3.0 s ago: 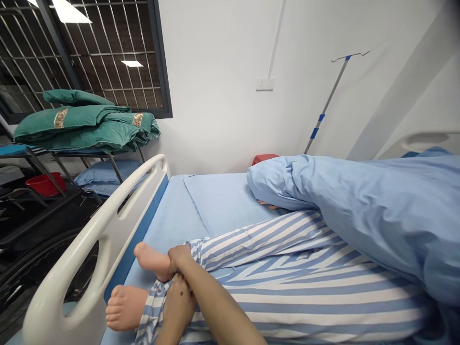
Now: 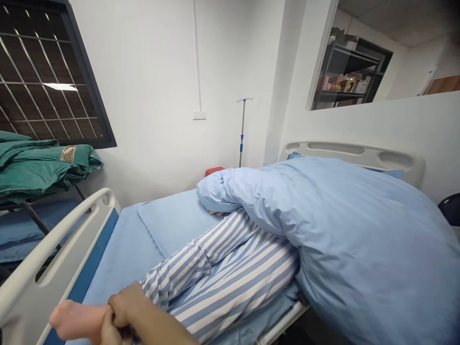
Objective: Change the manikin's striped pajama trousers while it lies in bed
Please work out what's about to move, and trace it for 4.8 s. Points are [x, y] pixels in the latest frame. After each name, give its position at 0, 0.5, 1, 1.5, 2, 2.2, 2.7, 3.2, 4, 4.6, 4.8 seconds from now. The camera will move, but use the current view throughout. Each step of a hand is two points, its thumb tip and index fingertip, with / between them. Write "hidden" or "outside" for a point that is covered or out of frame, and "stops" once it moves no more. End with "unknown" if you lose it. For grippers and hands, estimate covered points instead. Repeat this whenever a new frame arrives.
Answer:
blue and white striped pajama trousers: hidden [225, 276] [221, 276] [219, 279] [214, 281] [212, 279] [216, 279] [221, 280] [222, 275] stops

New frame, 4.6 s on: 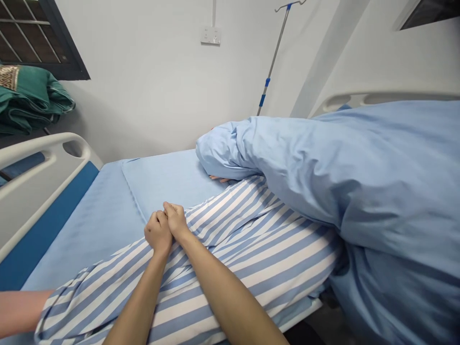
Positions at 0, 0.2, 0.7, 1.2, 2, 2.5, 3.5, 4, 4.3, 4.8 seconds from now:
blue and white striped pajama trousers: [219, 261] [222, 261] [225, 257] [218, 261] [230, 258] [240, 254] [248, 246] [237, 257] [225, 267] [218, 264]
left hand: [159, 210]/[164, 219] [163, 214]/[166, 221] [168, 202]/[171, 211] [181, 205]/[185, 213] [198, 199]/[200, 207] [219, 182]/[218, 192] [240, 167]/[242, 172] [219, 180]/[218, 190] [120, 230]/[114, 248] [99, 259]/[113, 248]
right hand: [164, 202]/[169, 214] [164, 204]/[165, 216] [174, 199]/[177, 212] [186, 198]/[194, 207] [201, 189]/[208, 199] [219, 175]/[223, 185] unknown

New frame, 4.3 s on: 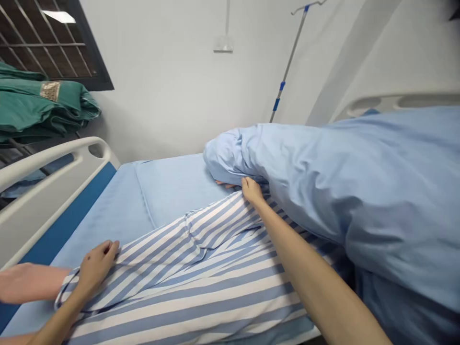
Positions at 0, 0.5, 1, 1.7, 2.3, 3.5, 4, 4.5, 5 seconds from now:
blue and white striped pajama trousers: [216, 273] [211, 268] [187, 275] [203, 263] [215, 259] [236, 260] [210, 262] [197, 263] [192, 262]
left hand: [121, 229]/[114, 245] [104, 253]/[117, 244] [112, 234]/[112, 249] [151, 210]/[148, 224] [187, 201]/[188, 213] [247, 181]/[248, 189] [178, 198]/[178, 208] [108, 240]/[105, 255] [96, 233]/[105, 244]
right hand: [240, 177]/[238, 182] [122, 226]/[131, 239] [105, 223]/[114, 238] [153, 204]/[159, 219] [191, 192]/[195, 205] [253, 169]/[250, 177] [249, 173]/[249, 180] [227, 180]/[228, 187] [96, 234]/[103, 249]

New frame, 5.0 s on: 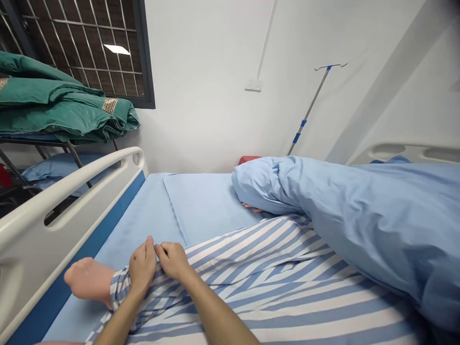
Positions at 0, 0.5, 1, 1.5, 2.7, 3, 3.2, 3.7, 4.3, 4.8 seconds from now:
blue and white striped pajama trousers: [252, 287] [257, 285] [265, 282] [266, 281] [298, 282] [292, 284] [285, 290] [241, 292] [269, 292] [265, 318]
left hand: [153, 237]/[157, 250] [181, 226]/[185, 241] [208, 221]/[212, 235] [229, 220]/[231, 233] [285, 212]/[286, 222] [295, 208]/[296, 216] [294, 213]/[294, 221] [216, 262]/[209, 279] [156, 317]/[161, 326] [144, 318]/[144, 337]
right hand: [157, 238]/[161, 255] [194, 223]/[196, 240] [217, 220]/[218, 237] [234, 215]/[236, 229] [284, 201]/[286, 214] [295, 197]/[294, 206] [294, 199]/[294, 210] [284, 206]/[286, 214] [221, 293]/[228, 313] [162, 315]/[162, 343]

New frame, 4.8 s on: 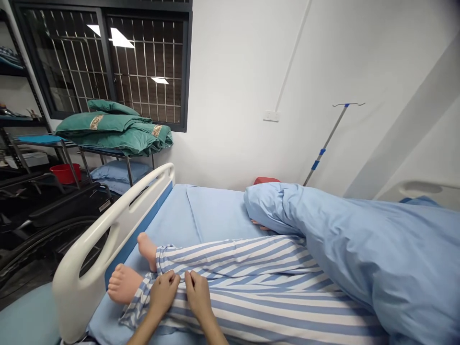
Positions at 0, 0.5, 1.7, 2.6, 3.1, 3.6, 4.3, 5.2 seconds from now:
blue and white striped pajama trousers: [252, 290] [248, 289] [247, 286] [242, 287] [244, 286] [250, 290] [264, 293] [261, 292]
right hand: [188, 270]/[187, 287] [181, 269]/[178, 283] [197, 269]/[193, 284] [212, 270]/[208, 284] [229, 271]/[224, 286] [259, 283]/[249, 293] [310, 297]/[301, 311] [382, 316]/[363, 325]

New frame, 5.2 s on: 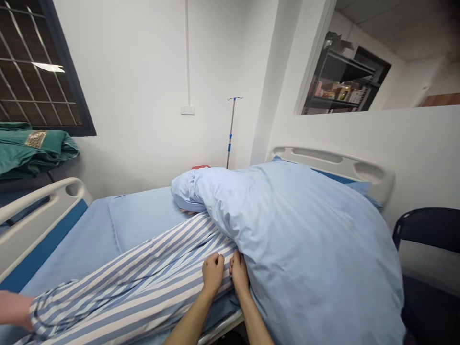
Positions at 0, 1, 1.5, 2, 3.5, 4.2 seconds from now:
blue and white striped pajama trousers: [158, 283] [144, 293] [148, 289] [146, 289] [155, 281] [157, 278]
left hand: [221, 256]/[219, 268] [62, 320]/[54, 339] [62, 319]/[73, 314] [71, 313]/[76, 321] [162, 270]/[161, 284] [198, 257]/[196, 270]
right hand: [235, 250]/[230, 261] [150, 273]/[156, 285] [58, 315]/[53, 333] [74, 302]/[71, 325] [168, 269]/[166, 284] [210, 249]/[208, 262]

